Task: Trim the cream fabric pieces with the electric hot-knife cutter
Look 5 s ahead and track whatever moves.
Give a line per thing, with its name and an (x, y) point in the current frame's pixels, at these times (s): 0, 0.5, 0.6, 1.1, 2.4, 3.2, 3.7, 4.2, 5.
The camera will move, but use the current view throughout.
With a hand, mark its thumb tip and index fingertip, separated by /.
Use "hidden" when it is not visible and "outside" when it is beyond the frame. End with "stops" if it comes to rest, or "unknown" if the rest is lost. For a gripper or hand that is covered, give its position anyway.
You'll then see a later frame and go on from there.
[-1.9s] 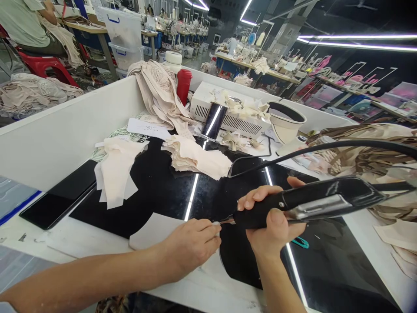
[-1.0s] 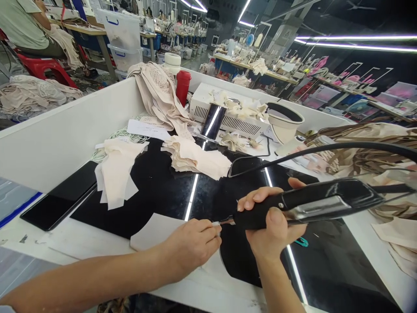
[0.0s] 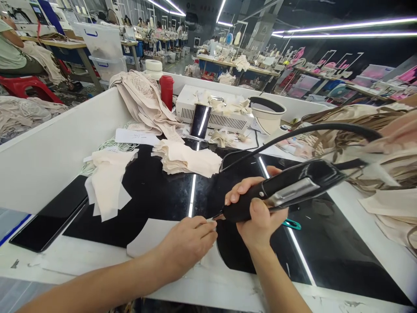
black electric hot-knife cutter: (280, 190) (330, 220) (332, 222) (335, 235) (329, 219) (318, 225) (321, 227) (324, 229) (298, 213)
cream fabric piece: (160, 237) (163, 223) stops
left hand: (209, 234)/(214, 234) (212, 234)/(216, 231) (218, 246)/(221, 242) (220, 255)/(223, 240) (214, 252)/(220, 236) (215, 252)/(221, 235) (216, 250)/(217, 243) (213, 244)/(212, 241) (215, 247)/(210, 244)
right hand: (251, 195)/(268, 172) (289, 222)/(308, 192) (289, 224)/(309, 194) (293, 241)/(311, 205) (286, 220)/(308, 195) (279, 224)/(302, 200) (277, 225)/(302, 201) (284, 228)/(304, 200) (260, 210)/(281, 188)

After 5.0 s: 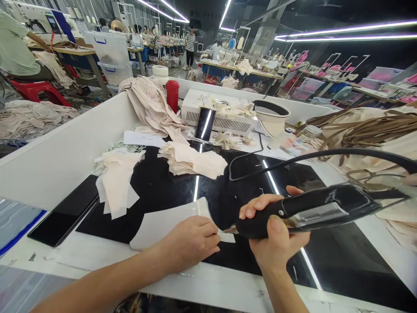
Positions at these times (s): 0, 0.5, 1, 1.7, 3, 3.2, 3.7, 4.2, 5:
black electric hot-knife cutter: (305, 212) (316, 215) (313, 223) (324, 226) (283, 187) (281, 188) (277, 195) (272, 199) (294, 211)
cream fabric piece: (171, 222) (172, 222) (172, 222) (173, 218) (188, 234) (187, 235) (186, 236) (185, 237) (199, 234)
left hand: (221, 248)/(215, 245) (219, 246)/(215, 243) (217, 247)/(215, 244) (215, 230)/(215, 231) (209, 233)/(216, 220) (209, 233)/(216, 219) (209, 236)/(220, 219) (207, 239)/(226, 215) (193, 229)/(203, 236)
right hand: (267, 209)/(288, 189) (277, 212)/(299, 192) (274, 222)/(294, 198) (284, 223)/(306, 200) (255, 191)/(263, 187) (254, 192)/(260, 189) (248, 199)/(260, 188) (244, 205)/(250, 196) (262, 214)/(275, 192)

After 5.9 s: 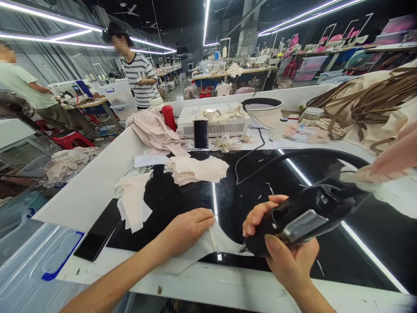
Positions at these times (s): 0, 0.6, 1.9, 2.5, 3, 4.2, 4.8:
black electric hot-knife cutter: (301, 218) (242, 180) (240, 180) (249, 190) (257, 200) (321, 222) (284, 213)
cream fabric piece: (205, 245) (205, 244) (202, 245) (210, 246) (212, 247) (194, 235) (192, 233)
left hand: (207, 225)/(215, 221) (208, 226)/(217, 224) (207, 226)/(216, 224) (209, 235)/(218, 236) (208, 237)/(217, 238) (225, 254)/(232, 250) (220, 252)/(231, 250)
right hand: (264, 228)/(271, 201) (239, 188)/(251, 172) (232, 190)/(246, 175) (235, 197)/(247, 180) (238, 201)/(251, 183) (265, 219)/(280, 196) (250, 211)/(265, 192)

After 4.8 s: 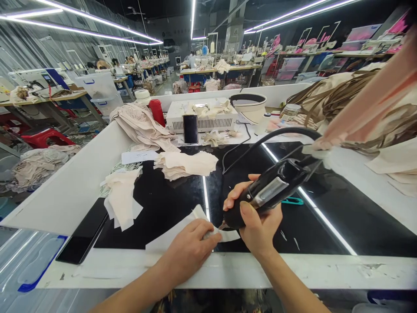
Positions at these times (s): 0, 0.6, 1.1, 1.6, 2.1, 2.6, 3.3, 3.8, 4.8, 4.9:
black electric hot-knife cutter: (266, 192) (249, 190) (272, 178) stops
cream fabric piece: (184, 226) (182, 227) (217, 228) (196, 178) (183, 165) (188, 165) stops
cream fabric piece: (122, 195) (122, 195) (122, 195) (122, 195) (122, 195) (122, 195) (125, 200) (110, 204) (172, 226) (177, 214)
left hand: (211, 241)/(221, 238) (215, 241)/(221, 239) (214, 221)/(210, 224) (185, 154)/(188, 151) (168, 157)/(171, 155) (122, 189)/(116, 192) (122, 188)/(117, 189) (126, 187)/(125, 191) (180, 198)/(178, 208) (181, 195)/(181, 202)
right hand: (237, 199)/(250, 180) (228, 195)/(239, 179) unknown

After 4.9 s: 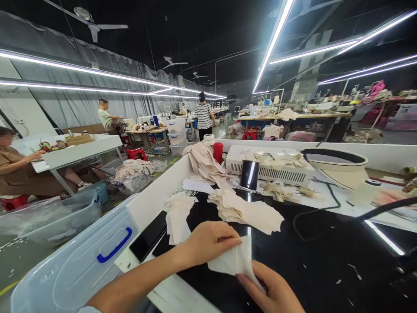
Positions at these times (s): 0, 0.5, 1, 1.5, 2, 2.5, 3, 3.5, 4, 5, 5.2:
black electric hot-knife cutter: (405, 276) (405, 276) (405, 276) outside (409, 281) (371, 285) (354, 280) (340, 278) (325, 275) (320, 270) (329, 270)
cream fabric piece: (235, 259) (237, 257) (243, 257) (248, 261) (251, 261) (245, 261) (243, 260) (243, 260) (242, 261) stops
left hand: (241, 240)/(238, 249) outside/(262, 293) outside/(264, 300) outside/(272, 312) (280, 312)/outside outside outside outside (278, 308)/outside outside outside
right hand: (239, 273)/(246, 288) (294, 267)/(265, 241) (310, 289)/(277, 263) (370, 272)/outside (338, 278)/(364, 260) (337, 303)/(350, 270) (332, 294)/(356, 270) (329, 297)/(352, 270) (328, 293)/(351, 269) (328, 291)/(353, 269) (333, 289)/(357, 268)

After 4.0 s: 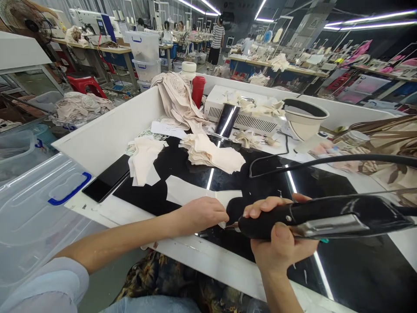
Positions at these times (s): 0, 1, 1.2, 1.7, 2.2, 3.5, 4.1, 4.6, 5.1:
black electric hot-knife cutter: (318, 219) (315, 217) (324, 216) (314, 210) (309, 211) (357, 214) (357, 217) (360, 224) (360, 230)
cream fabric piece: (202, 195) (201, 194) (200, 193) (200, 194) (200, 194) (188, 205) stops
left hand: (222, 218)/(223, 223) (220, 225)/(222, 223) (220, 226)/(222, 223) (220, 226)/(224, 223) (219, 225)/(225, 221) (232, 229)/(237, 226) (231, 229)/(235, 227) (232, 229)/(236, 227) (224, 227)/(229, 227)
right hand: (271, 214)/(295, 196) (272, 214)/(297, 196) (276, 211)/(301, 195) (270, 208)/(293, 193) (267, 208)/(290, 194) (297, 208)/(319, 194) (297, 209)/(321, 195) (299, 215)/(322, 201) (298, 222)/(321, 206)

